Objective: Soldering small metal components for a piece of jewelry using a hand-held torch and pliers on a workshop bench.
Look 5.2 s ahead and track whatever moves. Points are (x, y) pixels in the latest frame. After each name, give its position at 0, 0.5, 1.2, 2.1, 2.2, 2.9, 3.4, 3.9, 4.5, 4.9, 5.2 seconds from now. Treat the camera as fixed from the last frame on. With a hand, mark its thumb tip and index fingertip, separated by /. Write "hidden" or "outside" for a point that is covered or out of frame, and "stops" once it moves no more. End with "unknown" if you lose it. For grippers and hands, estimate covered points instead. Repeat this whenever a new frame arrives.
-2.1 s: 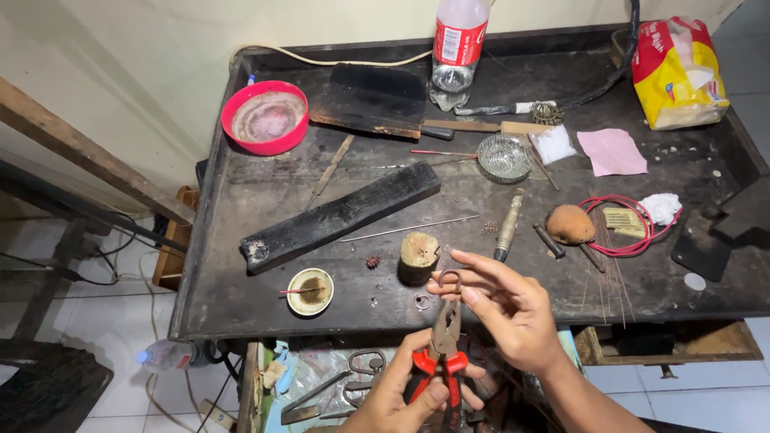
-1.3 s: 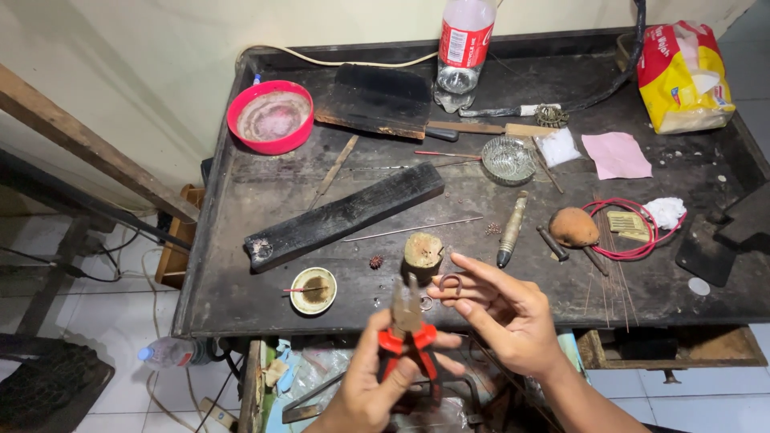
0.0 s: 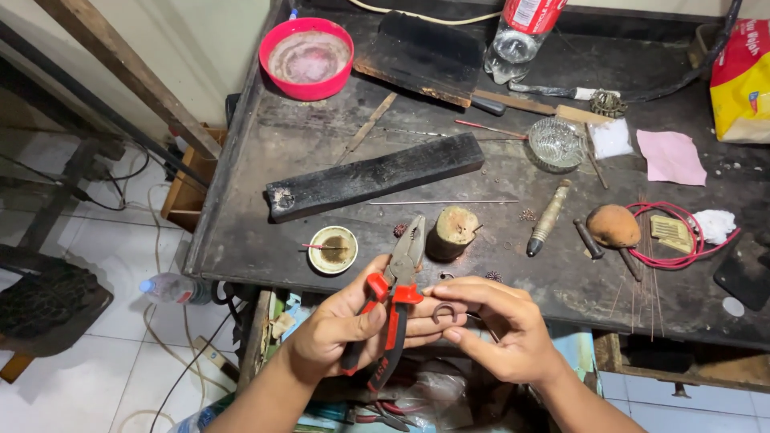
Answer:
red and black pliers: (395, 289) (397, 290) (399, 293) (404, 292) (397, 292) (401, 292) (402, 293) (403, 293) (443, 327) (447, 333) (447, 332)
open copper ring: (444, 315) (445, 317) (445, 320) (460, 300) (465, 296) (448, 312) (446, 315) (447, 316) (502, 279) (492, 278) (491, 279)
left hand: (383, 319)/(401, 251) (386, 321)/(407, 256) (386, 322)/(395, 260) (402, 321)/(425, 271) (395, 320)/(417, 267) (393, 324)/(414, 266) (390, 329)/(409, 264) (391, 329)/(409, 264) (443, 353)/(464, 309) stops
right hand: (448, 328)/(439, 293) (451, 334)/(443, 294) (456, 332)/(443, 301) (460, 313)/(455, 288) (465, 309)/(463, 285) (445, 329)/(445, 294) (451, 328)/(446, 287) (453, 324)/(442, 302) (497, 291)/(510, 269) (490, 291)/(498, 269) (489, 289)/(497, 270)

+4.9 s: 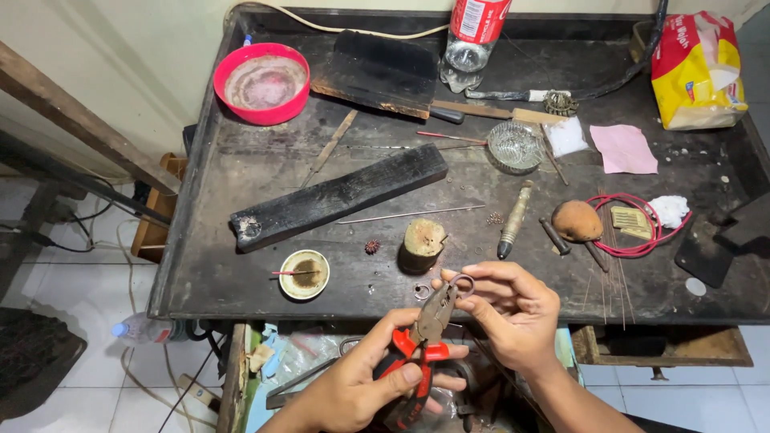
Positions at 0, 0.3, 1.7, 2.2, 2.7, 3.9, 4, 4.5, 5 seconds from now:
red and black pliers: (421, 345) (421, 345) (416, 348) (403, 367) (389, 385) (390, 383) (390, 383) (391, 381) (395, 399)
open copper ring: (462, 285) (461, 286) (451, 286) (431, 310) (410, 331) (408, 328) (408, 329) (408, 328) (411, 335)
left hand: (421, 372)/(437, 325) (421, 370)/(437, 325) (430, 368)/(438, 386) (417, 378)/(417, 396) (400, 384)/(408, 413) (407, 392)/(403, 413) (407, 393)/(403, 412) (408, 391)/(403, 412) (404, 411)/(421, 413)
right hand: (461, 298)/(466, 275) (460, 296)/(466, 276) (447, 304)/(453, 278) (443, 309)/(421, 313) (420, 333)/(401, 334) (415, 329)/(397, 330) (415, 330)/(398, 330) (416, 331)/(399, 329) (415, 347)/(408, 324)

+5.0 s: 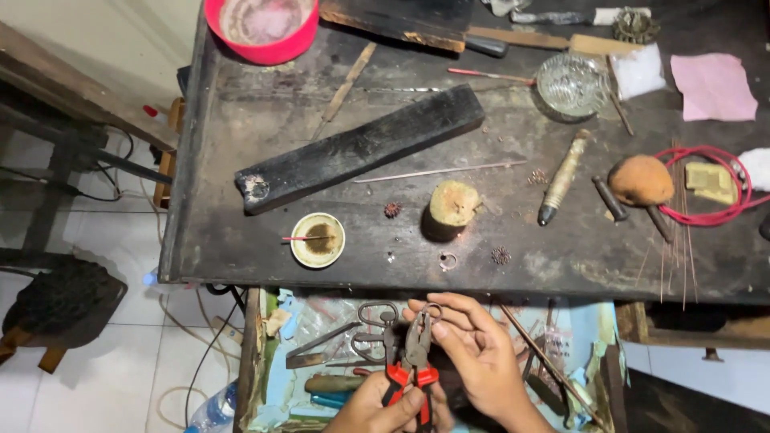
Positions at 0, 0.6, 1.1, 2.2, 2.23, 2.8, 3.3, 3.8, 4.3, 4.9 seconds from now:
red and black pliers: (413, 373) (422, 405) (426, 410) (421, 400) (421, 400) (420, 394) (419, 391) (418, 389) (412, 371) (406, 356)
open copper ring: (432, 313) (440, 333) (447, 330) (445, 329) (444, 329) (445, 330) (444, 329) (444, 327) (435, 312) (426, 300)
left hand: (422, 387)/(440, 387) outside/(459, 400) outside/(462, 405) (425, 426)/(457, 399) (424, 425)/(456, 398) (427, 416)/(455, 400) (424, 414)/(454, 397) (424, 409)/(453, 406) (418, 386)/(436, 397) (413, 360)/(424, 386)
right hand: (436, 326)/(428, 300) (465, 342)/(436, 305) (463, 336)/(438, 311) (469, 329)/(441, 307) (469, 329)/(441, 306) (460, 331)/(447, 299) (456, 328)/(445, 314) (456, 325)/(445, 312) (457, 319)/(439, 300) (437, 307)/(421, 299)

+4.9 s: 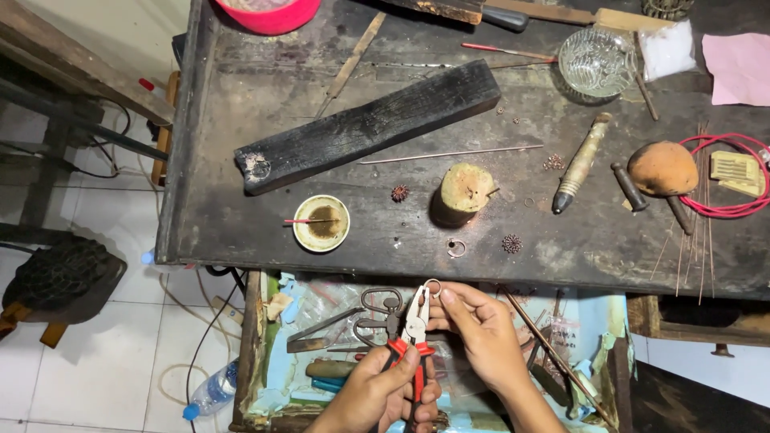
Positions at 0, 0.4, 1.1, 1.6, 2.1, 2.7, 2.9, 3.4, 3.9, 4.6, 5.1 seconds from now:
red and black pliers: (411, 345) (412, 345) (413, 346) (415, 355) (436, 354) (468, 352) (468, 349) (464, 339) (460, 330) (462, 334) (465, 345)
open copper ring: (433, 289) (432, 287) (433, 288) (436, 295) (486, 288) (498, 260) (500, 261) (499, 275) (524, 238) (500, 246) (505, 267)
left hand: (419, 349)/(429, 375) (420, 348)/(429, 375) (421, 345)/(432, 373) (427, 360)/(438, 393) unknown
right hand: (444, 296)/(427, 287) (441, 295)/(428, 285) (440, 296)/(428, 284) (443, 311)/(433, 282) (501, 303)/(483, 253) (522, 278)/(507, 225) (524, 276)/(508, 225) (510, 277)/(517, 283) (512, 248)/(530, 227) (519, 263)/(505, 226) (513, 267)/(501, 255)

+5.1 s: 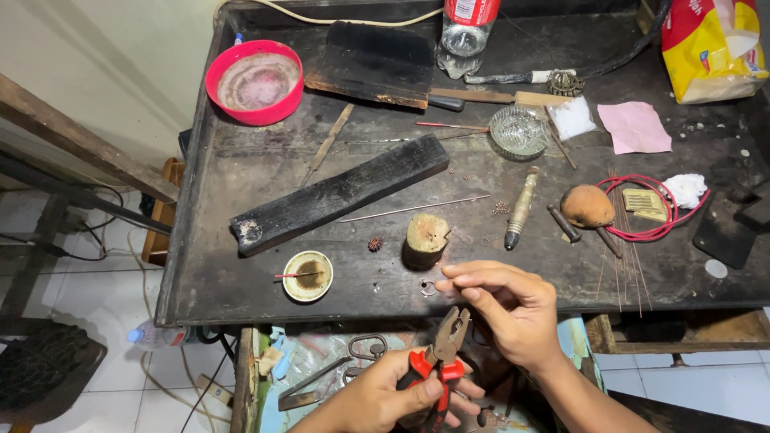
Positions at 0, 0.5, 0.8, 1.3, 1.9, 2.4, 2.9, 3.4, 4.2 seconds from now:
red and black pliers: (438, 364) (323, 320) (316, 305) (391, 341) (437, 356) (445, 345) (448, 339) (447, 317) (446, 316)
open copper ring: (460, 289) hidden hidden hidden (452, 265) (449, 272) (453, 270) (452, 250) (449, 248)
left hand: (444, 384)/(467, 379) (334, 346)/(377, 336) (316, 326)/(359, 313) (396, 368)/(429, 356) (448, 378)/(467, 352) (457, 366)/(480, 348) (458, 359)/(484, 345) (457, 316)/(472, 345) (455, 323)/(476, 344)
right hand: (466, 288)/(455, 279) (494, 288)/(490, 287) (492, 362)/(473, 345) (480, 333)/(476, 334) (457, 263)/(479, 243) (453, 267)/(479, 246) (457, 264)/(481, 244) (455, 252)/(474, 236) (453, 250)/(470, 239)

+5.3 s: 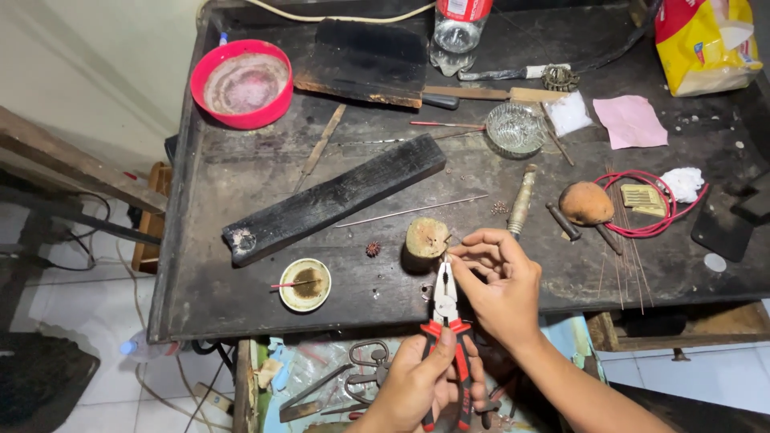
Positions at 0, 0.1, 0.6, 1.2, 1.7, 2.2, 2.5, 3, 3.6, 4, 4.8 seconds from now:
red and black pliers: (445, 325) (448, 339) (451, 347) stops
open copper ring: (446, 255) (447, 260) (454, 265) (458, 268) (454, 260) (450, 263) (449, 264) (456, 262) (447, 269) (452, 266) (454, 268)
left hand: (456, 332)/(474, 355) (457, 346)/(477, 360) (460, 358)/(484, 372) (462, 368)/(487, 377) (456, 369)/(483, 374) (458, 370)/(484, 371) (456, 367)/(481, 368) (456, 370)/(481, 369) (457, 370)/(477, 363) stops
right hand: (451, 260)/(467, 246) (451, 259)/(467, 244) (457, 263)/(475, 248) (463, 263)/(456, 254) (454, 271)/(460, 270) (453, 276)/(470, 261) (451, 277)/(468, 262) (452, 274)/(456, 260) (447, 276)/(451, 263) (448, 279)/(469, 233) (448, 277)/(460, 245)

